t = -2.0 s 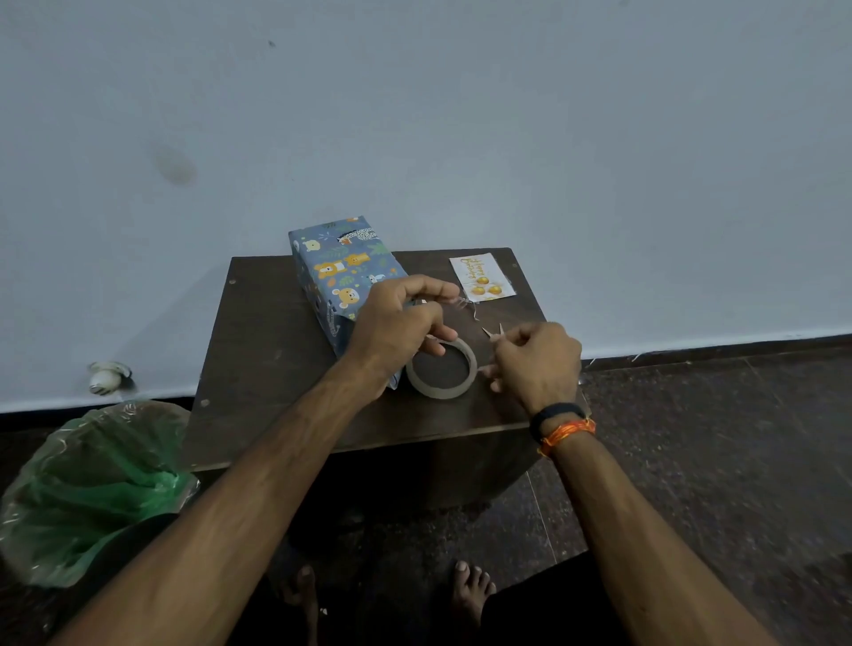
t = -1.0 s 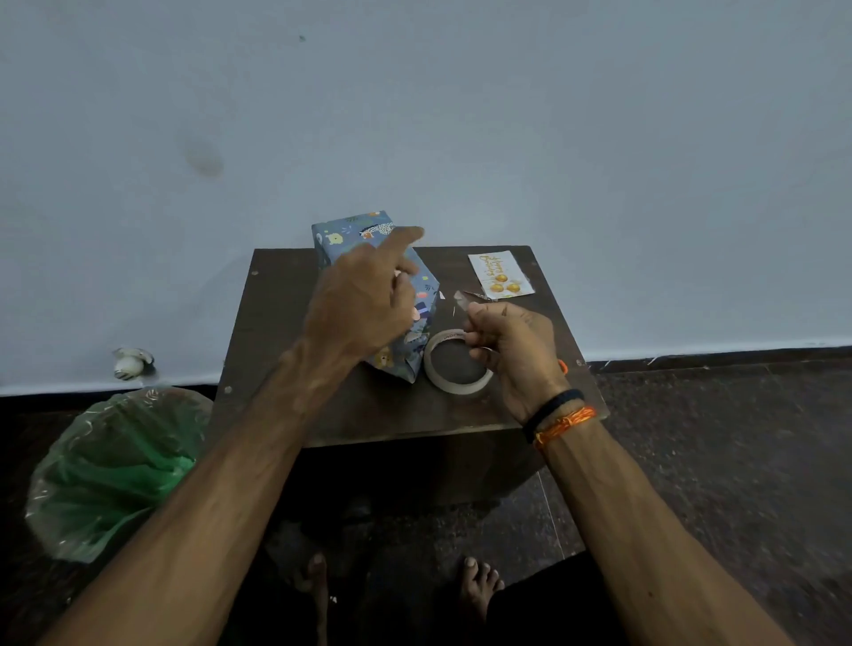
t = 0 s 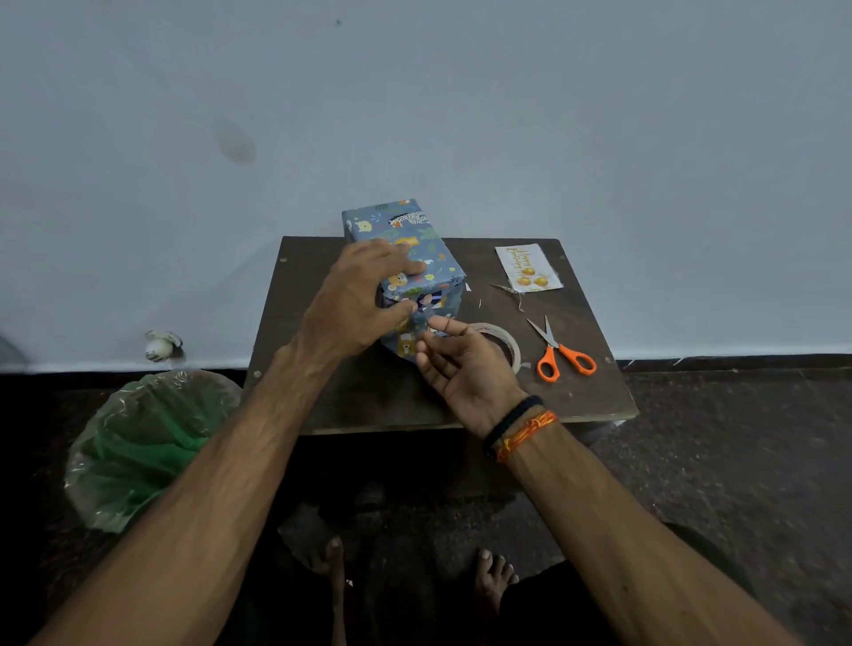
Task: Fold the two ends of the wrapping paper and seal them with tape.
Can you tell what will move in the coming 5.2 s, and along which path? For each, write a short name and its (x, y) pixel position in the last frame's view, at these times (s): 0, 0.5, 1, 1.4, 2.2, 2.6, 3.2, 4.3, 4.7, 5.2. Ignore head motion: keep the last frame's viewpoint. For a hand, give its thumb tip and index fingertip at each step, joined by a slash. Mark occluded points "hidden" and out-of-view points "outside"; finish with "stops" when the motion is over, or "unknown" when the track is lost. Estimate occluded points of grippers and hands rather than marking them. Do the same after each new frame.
piece of clear tape: (425, 333) (421, 325) (416, 314) (416, 311) hidden hidden hidden hidden hidden hidden
left hand: (408, 308)/(414, 268) (408, 308)/(414, 269) (409, 307)/(414, 267) (412, 306)/(413, 271) (424, 306)/(413, 271) (425, 318)/(412, 267) (409, 305)/(389, 229) (415, 276)/(382, 179) (398, 255)/(399, 229) (374, 238)/(390, 217)
right hand: (425, 342)/(426, 322) (419, 327)/(417, 322) (411, 312)/(414, 315) (411, 311)/(414, 315) (422, 328)/(411, 320) (483, 319)/(469, 308) (452, 307)/(443, 277) (435, 242)/(441, 219) (403, 247)/(423, 201) (433, 242)/(426, 222)

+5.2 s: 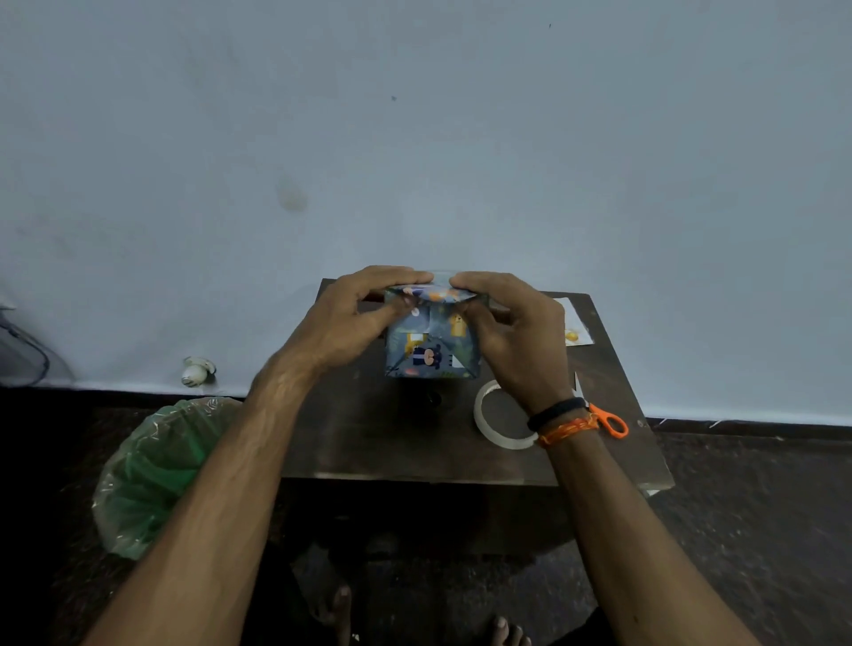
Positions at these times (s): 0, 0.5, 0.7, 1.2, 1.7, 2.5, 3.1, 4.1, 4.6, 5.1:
box wrapped in blue patterned paper: (433, 329) (432, 327) (434, 326) (433, 344) (429, 352) (427, 351) (425, 354) stops
left hand: (412, 292)/(428, 274) (415, 308)/(431, 280) (435, 319)/(428, 268) (445, 372)/(422, 276) (437, 292)/(399, 274) (432, 270)/(441, 271) (430, 285)/(439, 273) (440, 268)/(441, 251) (446, 274)/(452, 259) (462, 281)/(460, 275)
right hand: (468, 299)/(462, 279) (457, 301)/(452, 292) (459, 286)/(462, 274) (462, 282)/(467, 276) (445, 289)/(447, 279) (466, 279)/(451, 265) (448, 297)/(455, 271) (451, 296)/(454, 289) (455, 292)/(459, 284) (452, 288)/(459, 284)

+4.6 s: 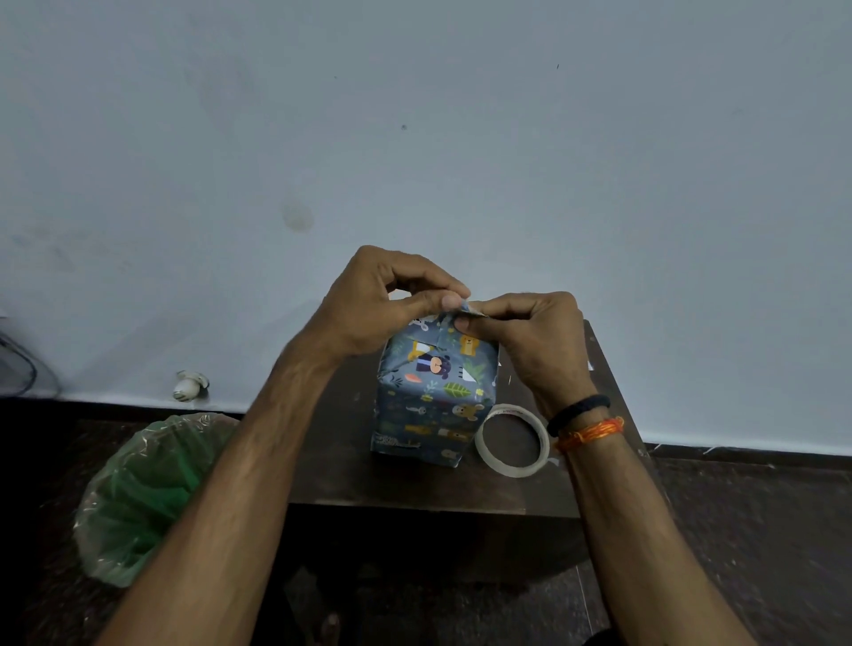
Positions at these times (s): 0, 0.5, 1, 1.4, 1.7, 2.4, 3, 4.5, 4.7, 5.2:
box wrapped in blue patterned paper: (433, 385) (430, 385) (432, 386) (435, 385) (427, 385) (424, 386) (424, 387) (440, 328) (444, 337) (437, 338)
left hand: (456, 302)/(462, 288) (471, 309)/(469, 302) (463, 302)/(472, 284) (446, 319)/(454, 287) (418, 314)/(419, 298) (411, 333)/(421, 306) (412, 326)/(419, 322) (440, 377)/(436, 332) (440, 386)/(440, 344) (406, 296)/(412, 292)
right hand: (462, 319)/(467, 311) (460, 315)/(467, 311) (461, 312)/(470, 309) (469, 316)/(476, 305) (462, 310)/(462, 303) (455, 317)/(449, 309) (452, 341)/(443, 328) (471, 316)/(478, 305) (462, 311)/(470, 313) (440, 325)/(465, 316)

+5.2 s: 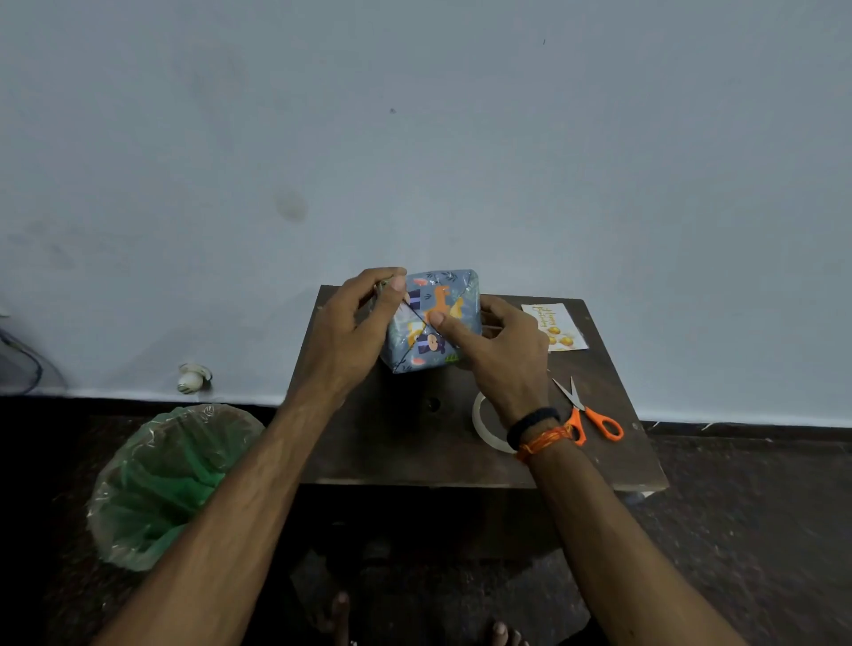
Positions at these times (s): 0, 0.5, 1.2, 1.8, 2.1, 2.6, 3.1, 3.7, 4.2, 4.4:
roll of clear tape: (506, 420) (506, 420) (506, 420) (506, 420) (506, 420) (506, 420) (517, 410) (534, 406) (519, 394) (521, 397)
left hand: (399, 278)/(405, 275) (400, 259)/(398, 278) (417, 275)/(427, 264) (437, 336)/(432, 284) (440, 333)/(432, 292) (454, 327)/(434, 290) (456, 294)/(442, 274) (520, 364)/(540, 342) (532, 394)/(530, 357) (531, 383)/(523, 362)
right hand: (433, 306)/(458, 298) (431, 289)/(462, 291) (437, 285)/(471, 288) (495, 280)/(472, 306) (534, 363)/(520, 360) (528, 402)/(549, 408) (528, 376)/(545, 384) (549, 335)/(524, 363) (557, 336)/(519, 356) (553, 342)/(521, 359)

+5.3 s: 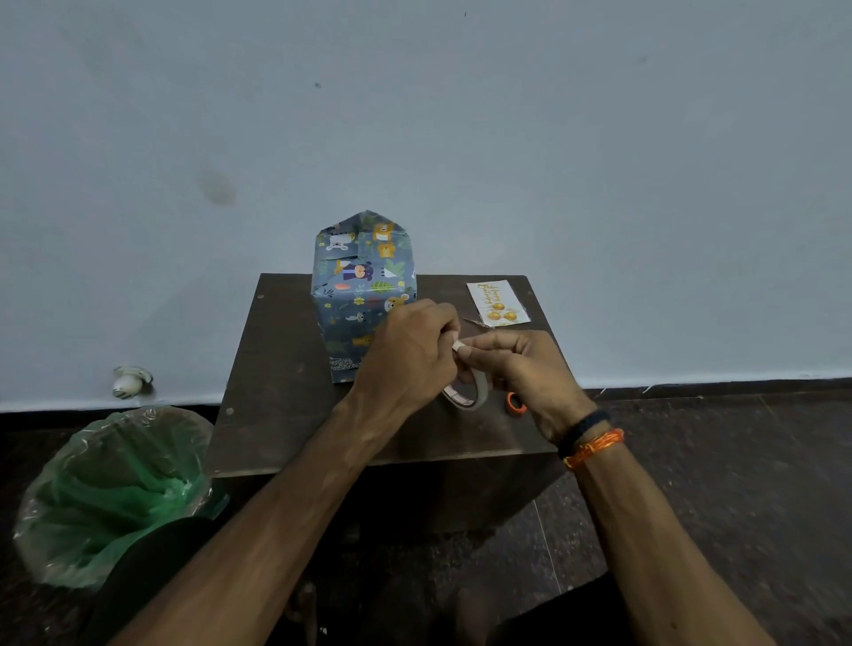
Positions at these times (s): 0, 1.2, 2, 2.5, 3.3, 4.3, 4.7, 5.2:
orange-handled scissors: (520, 390) (520, 390) (520, 390) (520, 390) (523, 388) (520, 360) (514, 360) (512, 358)
left hand: (448, 329)/(452, 335) (454, 321)/(459, 319) (474, 356)/(469, 317) (482, 364)/(470, 316) (483, 366)/(474, 320) (485, 363)/(478, 318) (489, 364)/(483, 318) (492, 365)/(485, 317)
right hand: (465, 353)/(460, 352) (461, 358)/(452, 369) (474, 371)/(461, 367) (533, 387)/(548, 392) (520, 395)/(551, 391) (521, 387)/(536, 393) (515, 385)/(536, 387) (519, 380)/(538, 383)

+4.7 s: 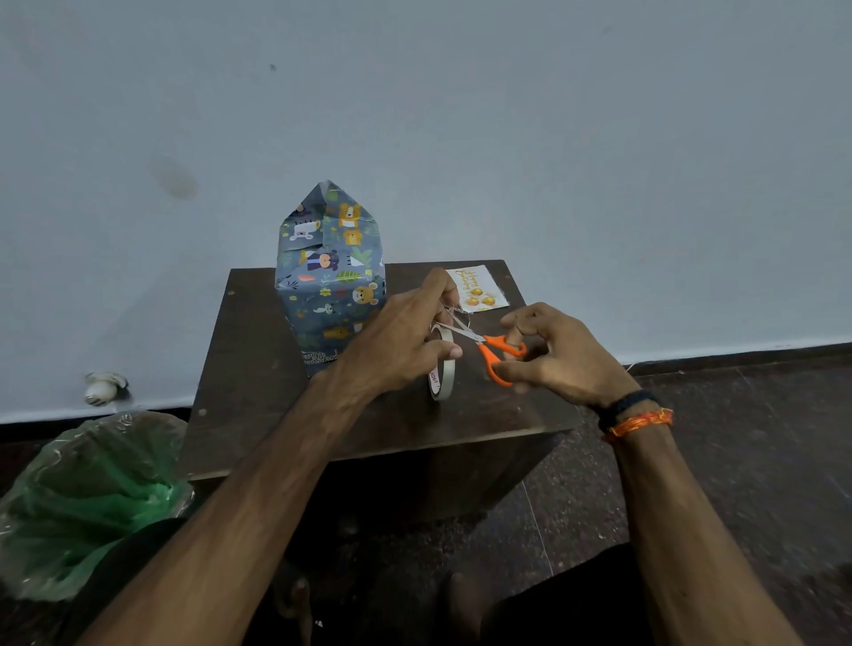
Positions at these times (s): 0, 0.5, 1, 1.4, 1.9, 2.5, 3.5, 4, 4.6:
orange-handled scissors: (489, 344) (487, 343) (495, 337) (504, 364) (502, 371) hidden hidden hidden hidden
piece of clear tape: hidden hidden (448, 304) (452, 303) (453, 302) (453, 300) (435, 289) stops
left hand: (464, 349)/(456, 303) (466, 350)/(457, 302) (465, 351)/(459, 302) (464, 351)/(456, 299) (464, 340)/(453, 296) (452, 329)/(455, 291) (440, 315)/(426, 284) (446, 329)/(430, 291) (435, 324)/(432, 282)
right hand: (491, 369)/(512, 370) (495, 363)/(513, 366) (507, 357)/(519, 354) (511, 386)/(524, 393) (515, 374)/(514, 377) (440, 355)/(437, 366) (455, 342)/(442, 355) (453, 339)/(443, 353) (459, 341)/(444, 347)

